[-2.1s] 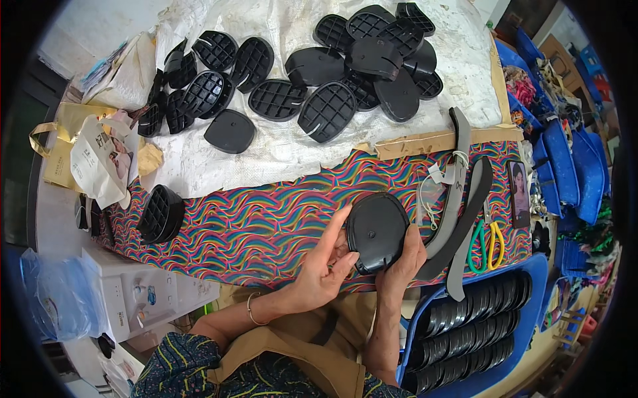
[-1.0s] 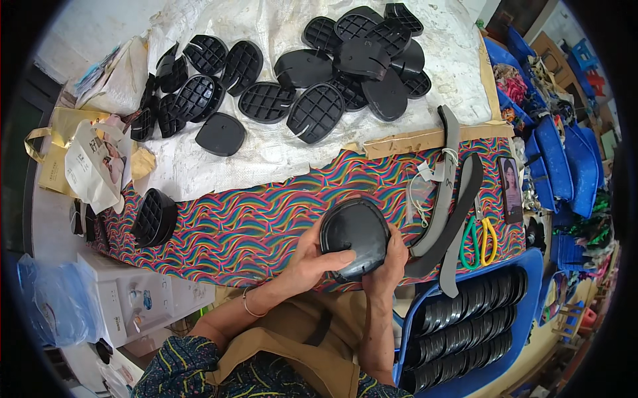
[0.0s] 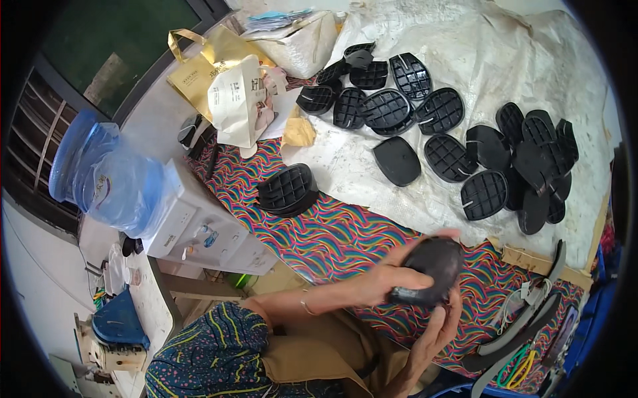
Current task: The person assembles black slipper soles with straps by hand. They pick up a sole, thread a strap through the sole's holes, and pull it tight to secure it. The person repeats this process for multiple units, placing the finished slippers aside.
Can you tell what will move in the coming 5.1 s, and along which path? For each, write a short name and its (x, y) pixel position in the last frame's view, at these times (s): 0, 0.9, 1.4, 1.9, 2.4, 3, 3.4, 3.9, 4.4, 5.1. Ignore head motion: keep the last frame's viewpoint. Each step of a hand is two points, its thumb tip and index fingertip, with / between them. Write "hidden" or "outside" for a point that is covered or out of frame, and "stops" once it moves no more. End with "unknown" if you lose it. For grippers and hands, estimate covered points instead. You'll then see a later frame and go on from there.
black plastic heel block with wrapped edge: (429, 271) (281, 181) stops
black plastic heel block with grid: (483, 194) (483, 194) (485, 198) (486, 202) (485, 205) (474, 199) (457, 206) (381, 204) (435, 281) (440, 290)
left hand: (429, 282)/(453, 235) (367, 199)/(372, 157) (504, 206)/(520, 174) (496, 203)/(508, 182) (473, 201)/(502, 183) (451, 187)/(470, 184) (421, 199)/(434, 196) (341, 198)/(349, 198) (384, 291)/(396, 279) (372, 290)/(369, 288)
right hand: (446, 306)/(449, 291) (443, 285)/(446, 277) (457, 242)/(471, 228) (463, 242)/(470, 230) (463, 242)/(470, 229) (465, 238)/(469, 226) (464, 239)/(469, 228) (467, 242)/(473, 232) (491, 243)/(491, 234) (515, 341)/(523, 346)

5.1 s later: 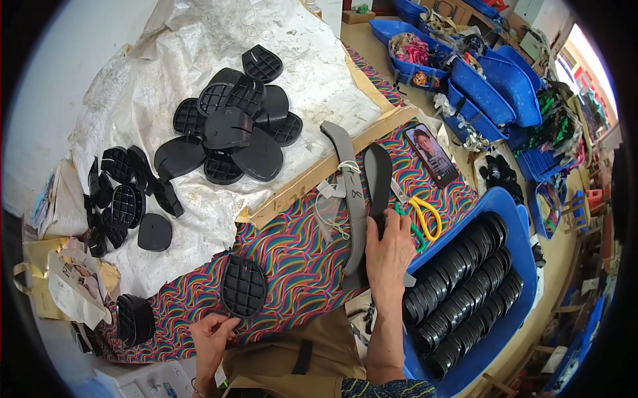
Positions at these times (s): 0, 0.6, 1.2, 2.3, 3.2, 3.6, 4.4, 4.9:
black plastic heel block with grid: (243, 286) (243, 286) (243, 286) (243, 286) (243, 286) (243, 286) (247, 299) (271, 305)
curved black strap with grey backing: (379, 207) (380, 210) (379, 215) (494, 263) (312, 248) (312, 279) (301, 280) (288, 279)
left hand: (233, 321)/(231, 321) (300, 291)/(298, 288) (357, 225)/(363, 214) (365, 227)/(373, 218) (322, 274)/(338, 267) (317, 299)/(331, 293) (251, 295)/(226, 265) (271, 297)/(267, 279)
right hand: (374, 221)/(389, 213) (375, 222)/(387, 215) (376, 221)/(385, 219) (547, 264)/(540, 244) (328, 307)/(335, 300) (330, 294)/(321, 288) (310, 280)/(304, 280) (301, 283)/(299, 273)

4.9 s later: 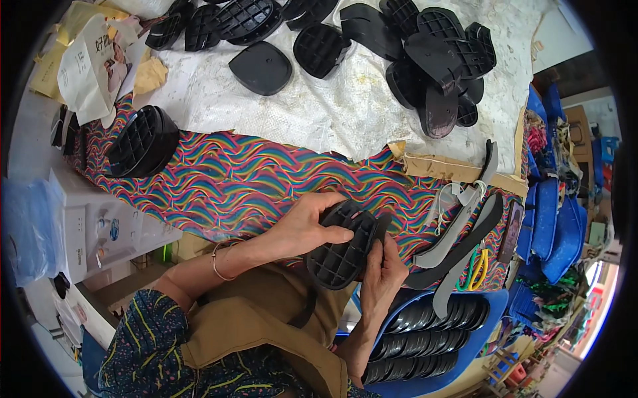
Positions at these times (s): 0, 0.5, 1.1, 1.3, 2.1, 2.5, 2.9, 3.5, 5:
black plastic heel block with grid: (342, 245) (348, 243) (349, 243) (356, 238) (374, 230) (380, 236) (372, 255) (321, 267) (335, 278)
curved black strap with grey backing: (380, 234) (379, 236) (380, 234) (386, 231) (398, 234) (402, 240) (407, 262) (352, 263) (364, 267)
left hand: (350, 237)/(357, 215) (355, 234)/(361, 218) (355, 231)/(359, 216) (358, 225)/(366, 206) (380, 214)/(380, 190) (380, 217)/(380, 191) (360, 270)/(366, 227) (330, 278)/(370, 248) (344, 269)/(362, 243)
right hand: (378, 242)/(380, 230) (380, 245)/(384, 228) (378, 248)/(380, 230) (380, 251)/(384, 228) (377, 273)/(374, 256) (382, 275)/(371, 261) (401, 268)/(396, 254) (364, 283)/(372, 253) (377, 298)/(380, 290)

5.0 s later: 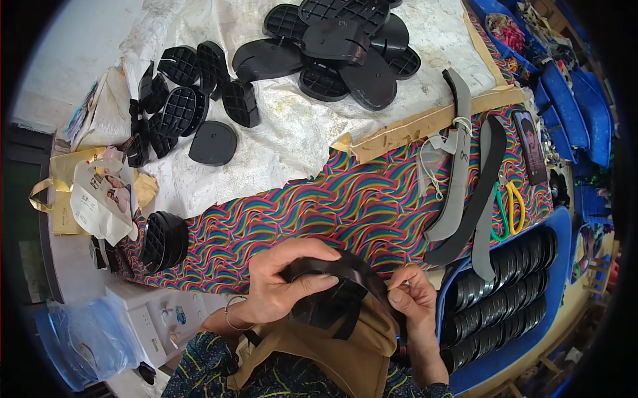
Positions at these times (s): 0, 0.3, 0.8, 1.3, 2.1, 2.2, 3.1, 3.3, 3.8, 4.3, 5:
black plastic heel block with grid: (327, 292) (337, 280) (365, 254) (381, 237) (392, 242) (394, 246) (371, 247) (371, 245) (376, 253) (397, 252) (423, 229)
curved black strap with grey backing: (357, 271) (362, 250) (379, 211) (386, 194) (394, 214) (399, 224) (377, 219) (377, 215) (380, 215) (404, 204) (434, 181)
left hand: (330, 281)/(331, 253) (340, 267)/(335, 233) (367, 235)/(366, 203) (379, 222)/(376, 189) (385, 231)/(379, 204) (389, 239)/(382, 214) (364, 241)/(344, 219) (367, 235)/(350, 211) (378, 233)/(365, 202) (364, 215)/(387, 182) (382, 236)/(396, 211)
right hand: (392, 294)/(395, 284) (377, 289)/(381, 279) (400, 258)/(398, 250) (396, 274)/(398, 250) (388, 283)/(390, 255) (386, 283)/(387, 255) (399, 262)/(398, 240) (398, 259)/(398, 234) (410, 246)/(406, 225) (436, 243)/(424, 230) (461, 231)/(444, 218)

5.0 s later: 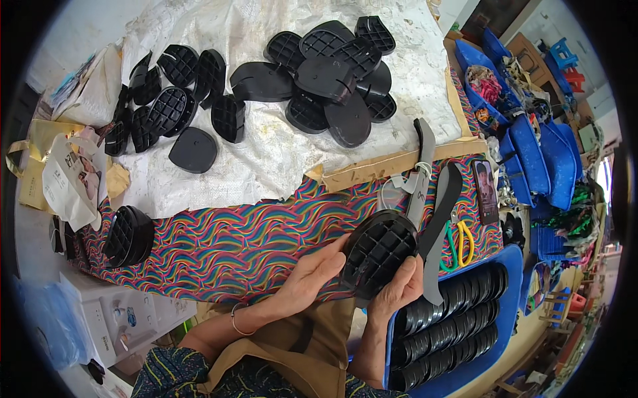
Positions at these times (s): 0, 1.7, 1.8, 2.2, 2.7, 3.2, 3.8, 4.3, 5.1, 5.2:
black plastic heel block with grid: (379, 254) (344, 268) (335, 268) (323, 284) (315, 299) (326, 280) (329, 271) (328, 246) stops
curved black strap with grey backing: (393, 214) (359, 233) (352, 234) (346, 254) (335, 270) (344, 250) (342, 235) (336, 211) (330, 208) (332, 208)
left hand: (343, 256)/(356, 237) (359, 266)/(363, 226) (348, 267)/(355, 222) (338, 284)/(355, 233) (332, 298)/(353, 255) (337, 278)/(344, 232) (339, 262)/(339, 219) (329, 242)/(317, 200) (319, 240)/(304, 202) (319, 238)/(301, 201)
right hand: (413, 258)/(398, 246) (368, 270)/(367, 254) (357, 279)/(355, 260) (379, 280)/(365, 264) (346, 271)/(339, 262) (361, 271)/(357, 253) (361, 263)/(363, 239) (350, 282)/(340, 255) (357, 260)/(343, 263) (364, 262)/(346, 264)

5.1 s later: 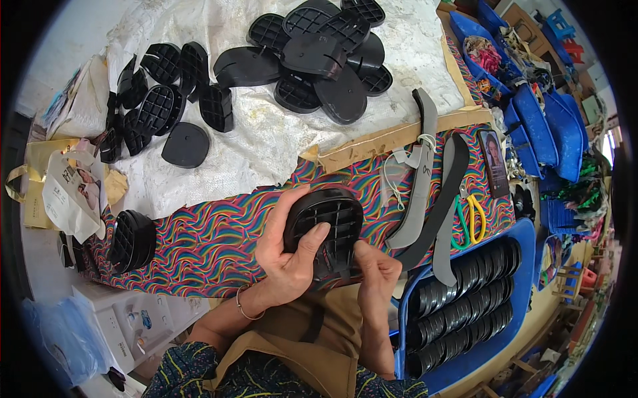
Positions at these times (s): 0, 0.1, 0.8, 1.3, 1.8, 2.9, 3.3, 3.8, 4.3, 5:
black plastic heel block with grid: (325, 233) (326, 232) (324, 224) (341, 234) (346, 253) (337, 256) (338, 248) (335, 239) stops
curved black strap with grey backing: (329, 191) (330, 191) (329, 214) (344, 230) (348, 250) (338, 249) (339, 240) (338, 235) (339, 231) (340, 230)
left hand: (319, 226)/(299, 186) (319, 224)/(296, 186) (325, 230)/(324, 206) (328, 244)/(352, 214) (330, 262)/(343, 234) (343, 265)/(338, 204) (327, 247)/(328, 218) (327, 240)/(327, 225) (328, 234)/(316, 226) (320, 231)/(312, 221)
right hand: (363, 244)/(348, 248) (370, 246)/(351, 249) (355, 253)/(359, 248) (366, 253)/(379, 234) (376, 268)/(383, 252) (345, 264)/(347, 238) (347, 257)/(352, 230) (340, 253)/(348, 227) (339, 245)/(349, 221) (341, 243)/(350, 223)

